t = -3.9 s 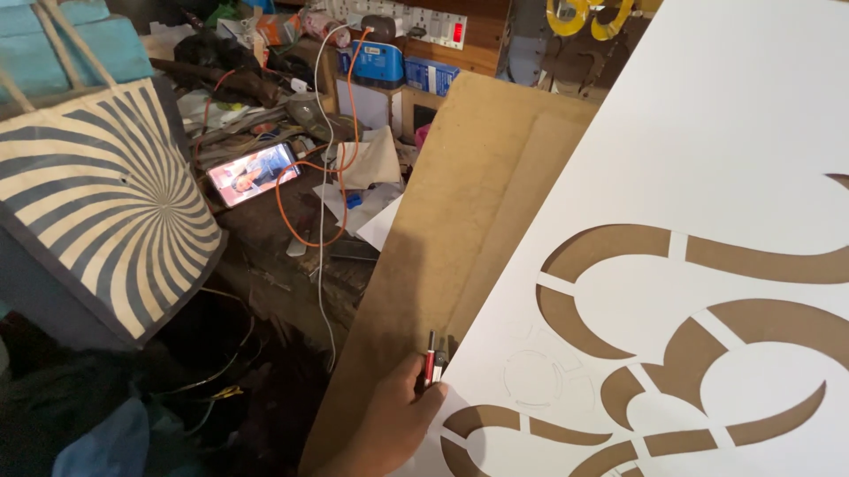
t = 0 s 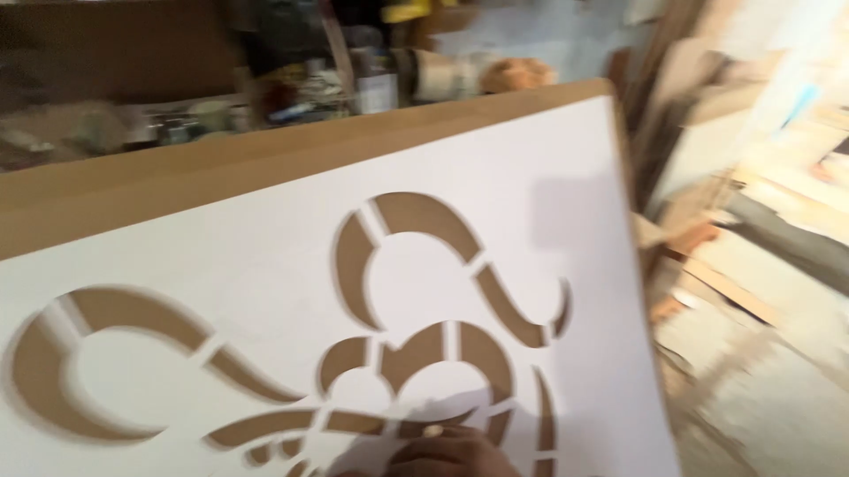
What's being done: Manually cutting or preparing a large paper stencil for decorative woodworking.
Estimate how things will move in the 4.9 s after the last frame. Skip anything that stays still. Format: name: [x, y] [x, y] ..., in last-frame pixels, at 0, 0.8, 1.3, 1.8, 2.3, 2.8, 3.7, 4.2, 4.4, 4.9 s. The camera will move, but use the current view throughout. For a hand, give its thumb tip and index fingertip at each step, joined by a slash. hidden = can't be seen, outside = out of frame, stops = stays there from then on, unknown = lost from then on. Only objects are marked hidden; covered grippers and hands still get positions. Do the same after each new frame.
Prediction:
metal compass with red craft knife: hidden outside [414, 470] [350, 363] [316, 294] [325, 271] [335, 269] [342, 271] stops
right hand: outside/[398, 473] outside outside/[401, 469] [396, 366]/[381, 344] [354, 297]/[337, 275] [358, 279]/[349, 272] [354, 279]/[334, 267] [358, 279]/[336, 258] [357, 285]/[340, 278] [355, 288]/[345, 281]

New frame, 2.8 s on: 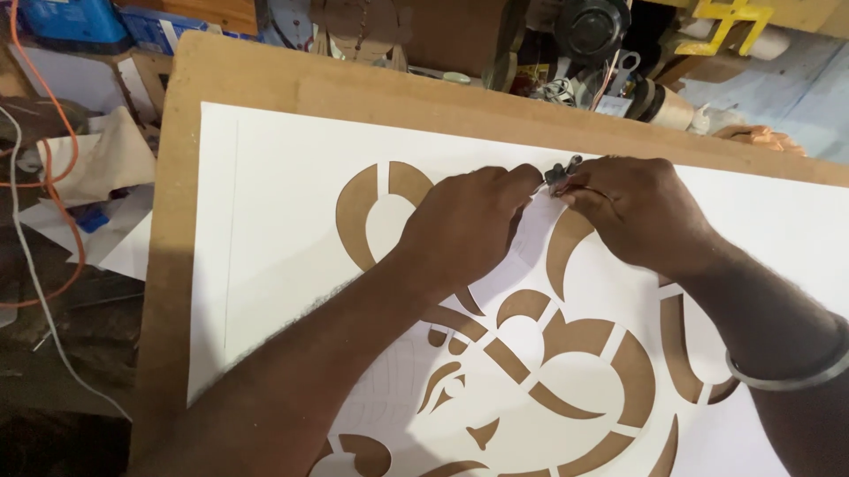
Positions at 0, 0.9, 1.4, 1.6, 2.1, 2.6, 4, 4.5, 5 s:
metal compass with red craft knife: [558, 176] [565, 179] [569, 183] [569, 184] [571, 186] [575, 196] [555, 268] [553, 274] [550, 280]
left hand: [512, 203]/[525, 189] [516, 206]/[528, 190] [519, 205]/[530, 193] [520, 205]/[528, 195] [520, 207]/[525, 196] [516, 211]/[526, 199] [513, 259]/[531, 246] [514, 266]/[531, 249] [513, 280]/[529, 253]
right hand: [573, 198]/[567, 191] [568, 199]/[558, 182] [570, 200]/[563, 176] [566, 205]/[558, 192] [565, 206]/[560, 196] [565, 222]/[565, 209] [537, 287]/[532, 266] stops

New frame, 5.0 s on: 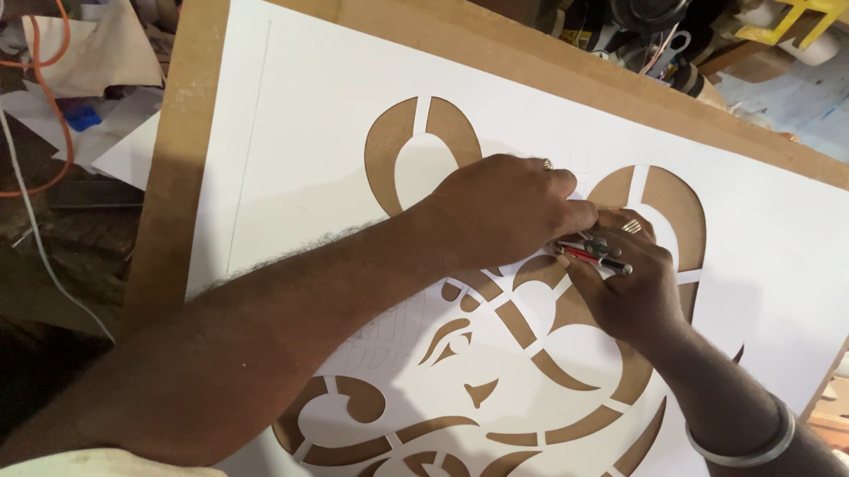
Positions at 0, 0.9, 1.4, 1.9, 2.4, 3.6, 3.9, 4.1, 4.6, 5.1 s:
metal compass with red craft knife: [592, 252] [620, 209] [628, 161] [635, 154] [634, 152] [632, 152] [619, 186] [611, 206] [604, 221] [600, 229]
left hand: [554, 247]/[576, 220] [557, 207]/[582, 191] [559, 183]/[574, 168] [568, 174]/[583, 159] [567, 173]/[590, 146] [560, 171]/[579, 148] [555, 179]/[576, 159] [564, 198]/[575, 179] [545, 202]/[565, 187] [535, 214]/[556, 197]
right hand: [571, 262]/[568, 241] [602, 223]/[597, 209] [625, 184]/[615, 168] [623, 179]/[619, 163] [611, 178]/[611, 162] [617, 170]/[619, 150] [599, 215]/[607, 196] [580, 235]/[581, 213] [576, 241]/[579, 217] [574, 246]/[581, 215]

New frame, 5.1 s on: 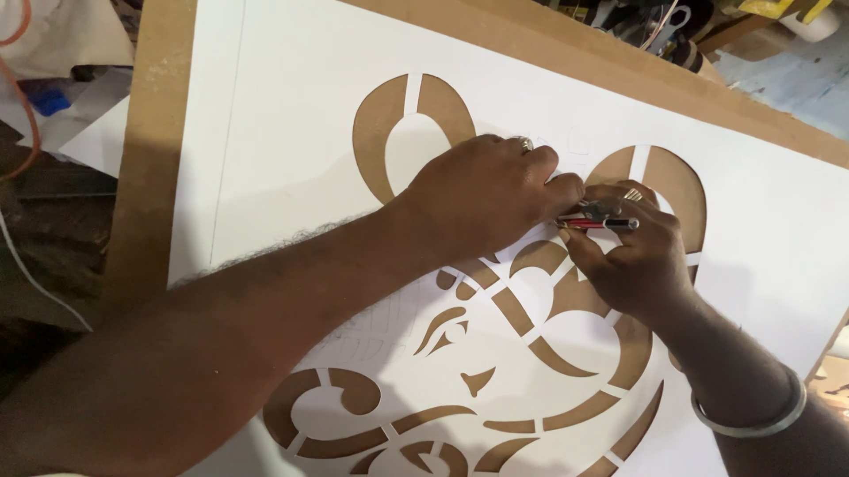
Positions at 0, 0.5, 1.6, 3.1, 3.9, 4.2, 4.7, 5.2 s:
metal compass with red craft knife: [596, 216] [590, 223] [586, 228] [627, 137] [616, 177] [613, 182] [611, 187] [602, 192]
left hand: [531, 200]/[552, 183] [532, 204]/[560, 186] [529, 209]/[551, 189] [558, 152]/[575, 130] [549, 163]/[572, 147] [551, 168]/[572, 153] [550, 171]/[572, 154] [543, 180]/[554, 155]
right hand: [569, 233]/[576, 201] [566, 238]/[569, 216] [565, 241]/[571, 207] [621, 154]/[613, 137] [593, 200]/[594, 175] [584, 207]/[584, 185] [584, 209]/[582, 194] [574, 219]/[571, 196]

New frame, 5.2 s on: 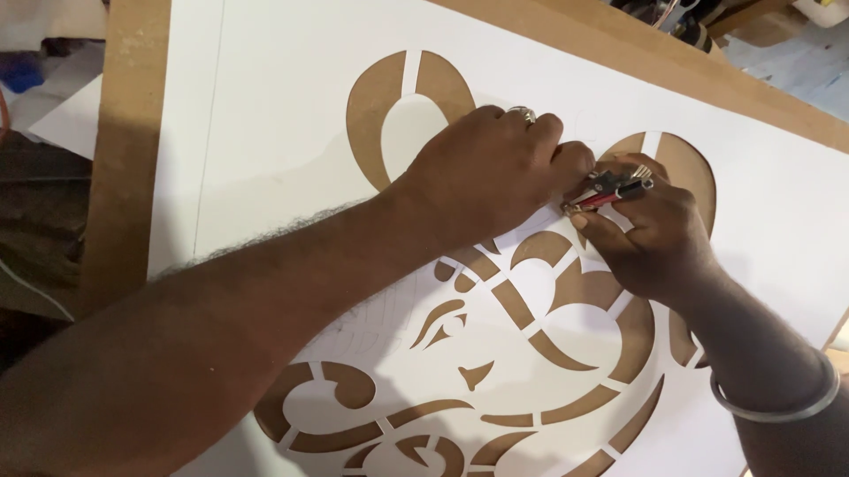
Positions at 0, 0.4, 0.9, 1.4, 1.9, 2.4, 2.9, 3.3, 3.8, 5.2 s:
metal compass with red craft knife: [608, 191] [600, 200] [594, 201] [593, 202] [590, 202] [630, 135] [631, 120] [629, 123] [628, 123] [596, 198]
left hand: [546, 178]/[559, 151] [539, 176]/[552, 153] [538, 175]/[553, 156] [536, 174]/[551, 157] [538, 173]/[547, 158] [548, 145]/[570, 122] [550, 142]/[570, 116] [551, 141]/[571, 115] [547, 141]/[567, 115] [535, 174]/[552, 162]
right hand: [577, 218]/[574, 195] [575, 223]/[570, 202] [568, 220]/[563, 203] [562, 222]/[560, 209] [565, 221]/[563, 207] [620, 162]/[628, 144] [627, 145]/[623, 129] [623, 148]/[620, 128] [631, 144]/[621, 127] [580, 219]/[566, 198]

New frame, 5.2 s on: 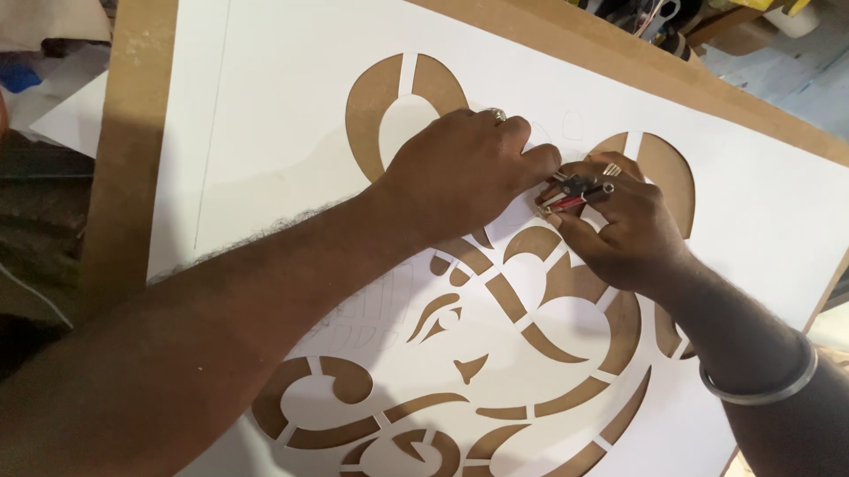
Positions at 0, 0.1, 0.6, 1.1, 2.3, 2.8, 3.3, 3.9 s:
metal compass with red craft knife: [574, 195] [574, 195] [573, 198] [571, 198] [606, 110] stops
left hand: [516, 173]/[532, 161] [515, 173]/[532, 162] [505, 174]/[524, 162] [505, 176]/[520, 163] [525, 138]/[546, 110] [528, 134]/[544, 112] stops
right hand: [561, 216]/[547, 195] [561, 216]/[547, 197] [558, 220]/[549, 199] [558, 222]/[547, 199] [615, 134]/[596, 119] [614, 137]/[599, 114] [615, 138]/[602, 120] [614, 140]/[605, 125]

